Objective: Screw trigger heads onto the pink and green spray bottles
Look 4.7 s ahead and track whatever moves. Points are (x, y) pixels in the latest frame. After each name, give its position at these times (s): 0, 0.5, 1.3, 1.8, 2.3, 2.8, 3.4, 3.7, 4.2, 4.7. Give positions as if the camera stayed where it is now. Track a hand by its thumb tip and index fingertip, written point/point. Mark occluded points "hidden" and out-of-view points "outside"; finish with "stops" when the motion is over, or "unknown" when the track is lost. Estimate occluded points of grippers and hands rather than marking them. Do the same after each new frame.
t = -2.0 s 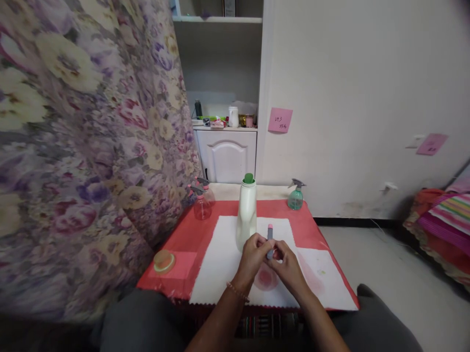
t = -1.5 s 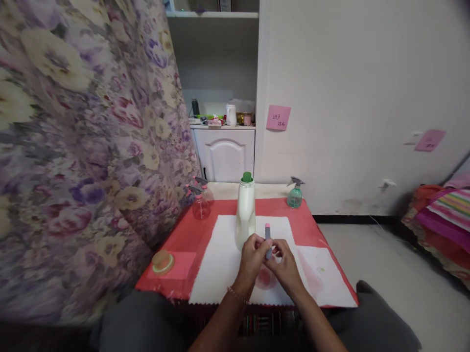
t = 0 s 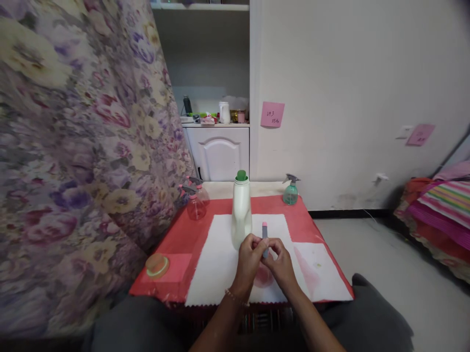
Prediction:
left hand: (268, 240)/(263, 247) (269, 240)/(263, 247) (270, 241)/(264, 247) (270, 241)/(264, 247) (268, 240)/(264, 246) (267, 240)/(264, 247) (267, 239)/(264, 246) (265, 239)/(263, 247) (257, 263)/(255, 250) (261, 278)/(251, 254)
right hand: (262, 252)/(264, 248) (261, 253)/(264, 246) (262, 251)/(263, 246) (261, 252)/(265, 246) (261, 253)/(263, 244) (261, 253)/(260, 244) (263, 252)/(261, 246) (262, 270)/(267, 244) (262, 283)/(270, 256) (272, 276)/(274, 256)

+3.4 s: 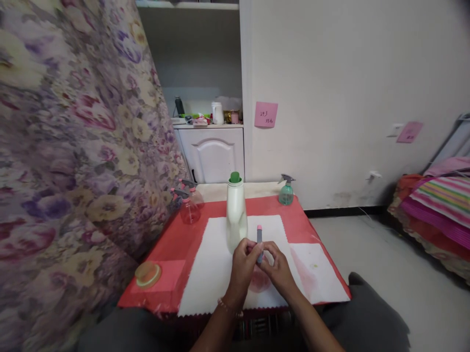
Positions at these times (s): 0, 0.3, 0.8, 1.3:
left hand: (262, 243)/(259, 250) (259, 244)/(258, 252) (252, 268)/(250, 254) (257, 283)/(246, 259)
right hand: (258, 257)/(256, 250) (257, 275)/(262, 248) (258, 288)/(266, 259) (268, 281)/(270, 260)

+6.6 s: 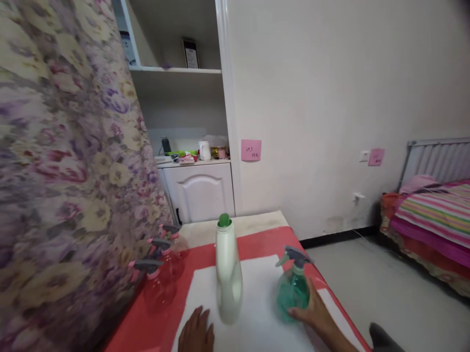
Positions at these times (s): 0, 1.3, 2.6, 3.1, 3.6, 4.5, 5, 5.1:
green spray bottle: (293, 294) outside outside outside outside outside stops
grey and pale green trigger head: (296, 257) (257, 317) (253, 321) (253, 322) (254, 326) (256, 327) (254, 320) (249, 316)
right hand: (289, 309)/(293, 276) outside/(264, 331) outside/(259, 329) outside/(263, 332) outside/(263, 333) outside/(264, 332) outside/(265, 331) outside/(264, 331)

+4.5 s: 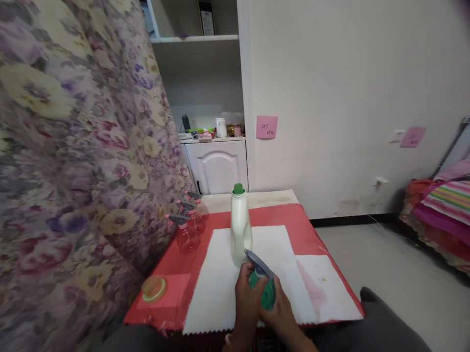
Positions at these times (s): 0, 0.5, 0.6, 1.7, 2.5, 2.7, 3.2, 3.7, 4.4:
grey and pale green trigger head: (259, 264) (258, 259) (255, 256) (236, 256) (258, 274) (264, 281) (254, 284) (221, 274) (223, 279)
left hand: (265, 276)/(259, 267) (265, 272)/(259, 265) (262, 269)/(258, 260) (249, 264)/(244, 251) (265, 287)/(271, 266) (267, 294)/(274, 272) (261, 297)/(266, 273) (212, 288)/(226, 268) (211, 293)/(217, 276)

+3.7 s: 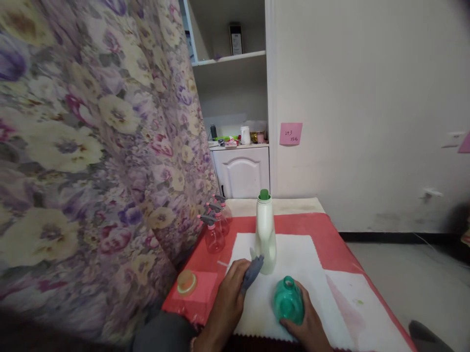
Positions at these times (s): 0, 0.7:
left hand: (243, 285)/(256, 268) (237, 291)/(243, 276)

